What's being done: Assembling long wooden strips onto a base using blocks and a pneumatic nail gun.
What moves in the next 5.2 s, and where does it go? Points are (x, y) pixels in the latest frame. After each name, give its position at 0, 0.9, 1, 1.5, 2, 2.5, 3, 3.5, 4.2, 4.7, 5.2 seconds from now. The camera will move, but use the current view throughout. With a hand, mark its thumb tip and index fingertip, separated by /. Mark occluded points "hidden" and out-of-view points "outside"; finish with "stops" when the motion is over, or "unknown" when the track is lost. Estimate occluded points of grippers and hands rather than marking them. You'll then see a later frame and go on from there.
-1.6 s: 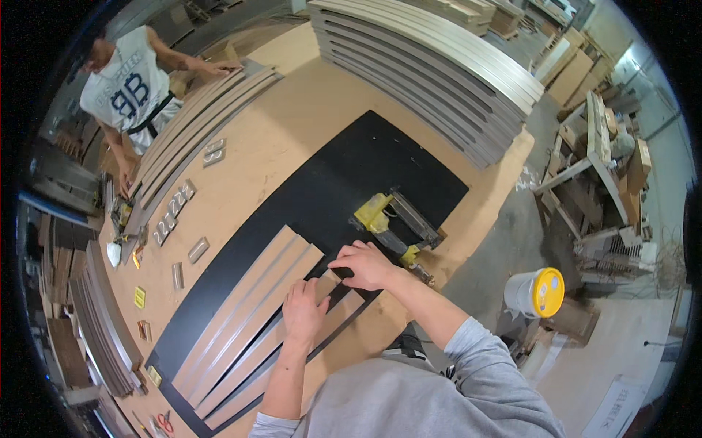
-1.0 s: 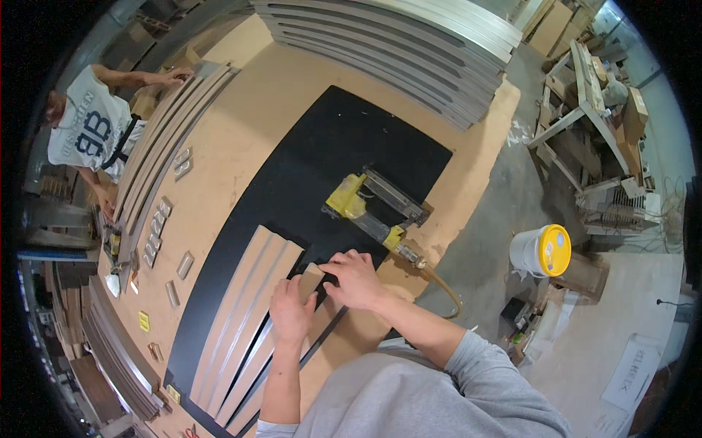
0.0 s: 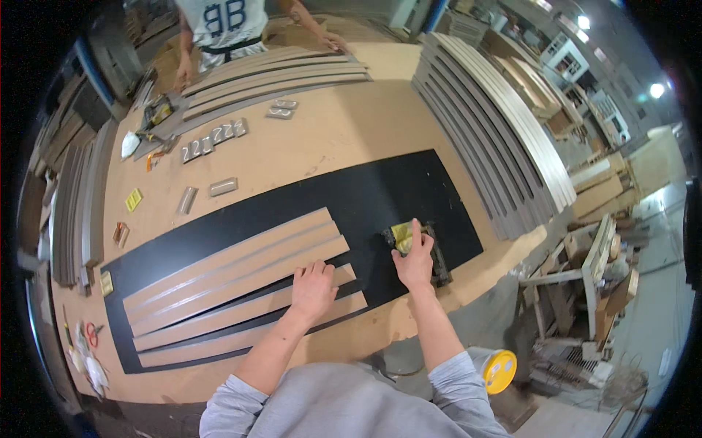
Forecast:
yellow pneumatic nail gun: (417, 246) (381, 276) (383, 276) (385, 284) (367, 284) (368, 288) (373, 277) (425, 240) stops
long tan wooden strip with gray edges: (241, 310) (239, 315) (240, 314) (239, 313) (237, 314) (239, 316) (230, 318) (224, 317) (229, 325) (240, 318) (240, 318)
long tan wooden strip with gray edges: (247, 337) (247, 337) (247, 337) (247, 337) (247, 337) (247, 337) (247, 337) (247, 337) (228, 347) (245, 335) (248, 333)
left hand: (334, 291)/(330, 274) (338, 281)/(336, 272) (338, 282)/(336, 271) (335, 285)/(335, 271) (332, 291)/(327, 272) (335, 293)/(329, 276) (325, 292)/(326, 285) (264, 254)/(243, 237) (262, 279)/(243, 264) (244, 348)/(217, 332) (194, 346)/(176, 338)
right hand: (395, 254)/(415, 220) (365, 276)/(362, 250) (365, 275)/(363, 248) (364, 286)/(365, 257) (345, 291)/(344, 263) (345, 295)/(348, 260) (354, 280)/(365, 246) (369, 271)/(379, 241) (359, 296)/(371, 268) (361, 302)/(370, 281) (353, 299)/(362, 276)

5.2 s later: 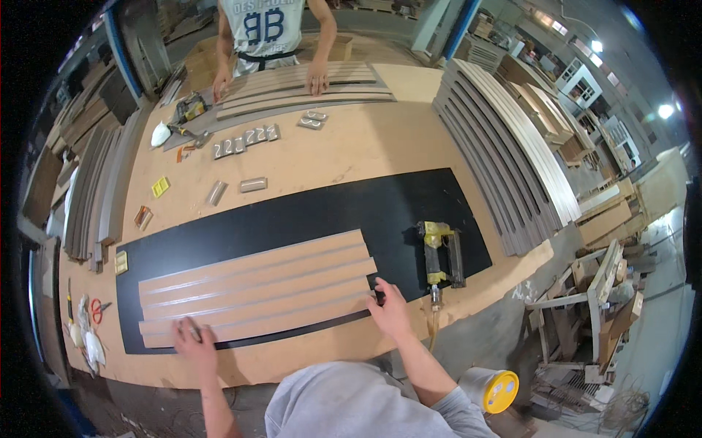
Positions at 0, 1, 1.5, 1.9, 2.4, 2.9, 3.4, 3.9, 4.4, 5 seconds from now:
long tan wooden strip with gray edges: (258, 310) (258, 310) (258, 310) (258, 314) (262, 312) (278, 305) (276, 312) (279, 314) (278, 314) (271, 320)
long tan wooden strip with gray edges: (260, 326) (255, 326) (260, 324) (260, 309) (256, 307) (272, 316) (274, 323) (277, 325) (278, 325) (272, 332)
left hand: (203, 334)/(186, 323) (147, 329)/(134, 330) (134, 331)/(132, 332) (145, 324)/(141, 320) (140, 317)/(142, 319) (147, 321)/(150, 325) (153, 331)/(152, 328) (152, 329)/(152, 328) (154, 327)/(155, 327) (146, 335)/(146, 343)
right hand: (368, 301)/(378, 280) (365, 297)/(374, 282) (370, 295)/(377, 282) (364, 286)/(372, 277) (365, 288)/(373, 278) (390, 290)/(396, 277) (394, 292)/(400, 277) (393, 295)/(400, 278) (399, 295)/(404, 276) (391, 275)/(399, 280)

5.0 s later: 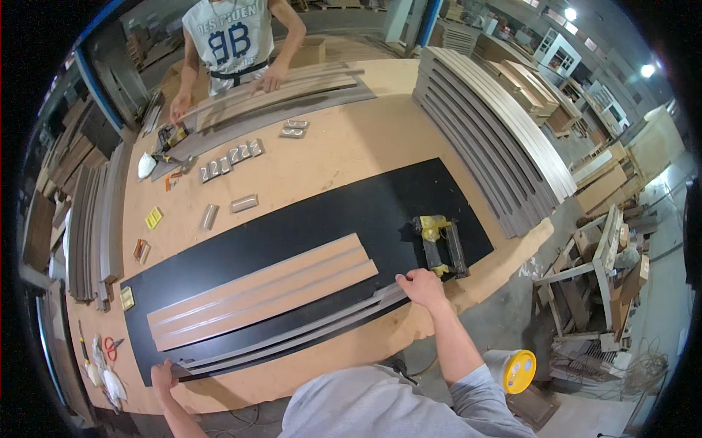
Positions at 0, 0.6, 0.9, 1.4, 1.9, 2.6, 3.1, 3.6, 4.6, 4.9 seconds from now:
long tan wooden strip with gray edges: (252, 277) (252, 277) (252, 277) (252, 277) (252, 277) (252, 277) (261, 282) (268, 278) hidden hidden
long tan wooden strip with gray edges: (258, 291) (258, 291) (258, 291) (258, 291) (258, 291) (265, 305) (263, 279) (269, 276) (339, 313) (392, 291)
long tan wooden strip with gray edges: (264, 307) (264, 307) (280, 305) (288, 328) (293, 327) (293, 327) (293, 327) (293, 327) hidden hidden
left hand: (168, 360)/(169, 368) (176, 355)/(180, 351) (174, 331)/(171, 330) (160, 356)/(158, 350) (158, 335)/(157, 332) (168, 332)/(158, 323) (165, 318)/(159, 313) (154, 321)/(146, 316) (166, 336)/(175, 330) (201, 265)/(210, 260)
right hand: (399, 277)/(408, 281) (415, 286)/(417, 282) (381, 271)/(387, 268) (404, 288)/(409, 280) (402, 258)/(408, 246) (359, 279)/(362, 275) (367, 251)/(372, 242) (384, 244)/(389, 239) (424, 287)/(418, 278) (505, 292)/(494, 288)

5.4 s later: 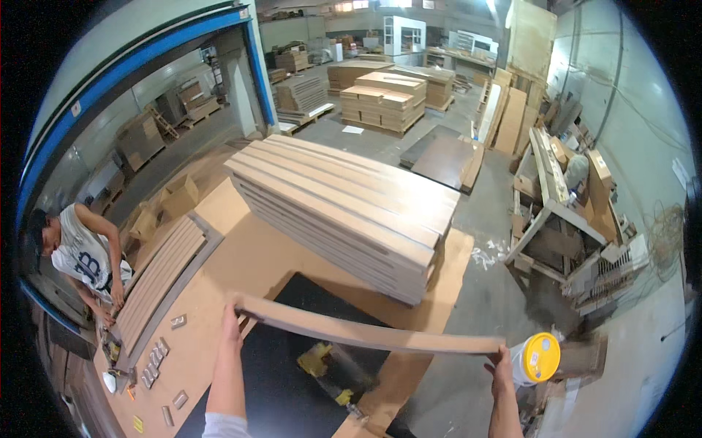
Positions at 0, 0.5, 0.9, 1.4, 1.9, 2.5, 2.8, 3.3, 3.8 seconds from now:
long tan wooden strip with gray edges: (367, 335) (375, 313) (330, 269) (326, 250) hidden hidden hidden hidden hidden
left hand: (232, 298)/(238, 297) (284, 264)/(287, 265) (354, 287)/(341, 287) (359, 272)/(351, 272) outside outside outside outside unknown
right hand: (501, 346)/(491, 344) (476, 365)/(472, 359) (429, 337)/(424, 334) (427, 319)/(428, 311) (347, 387)/(343, 373) unknown

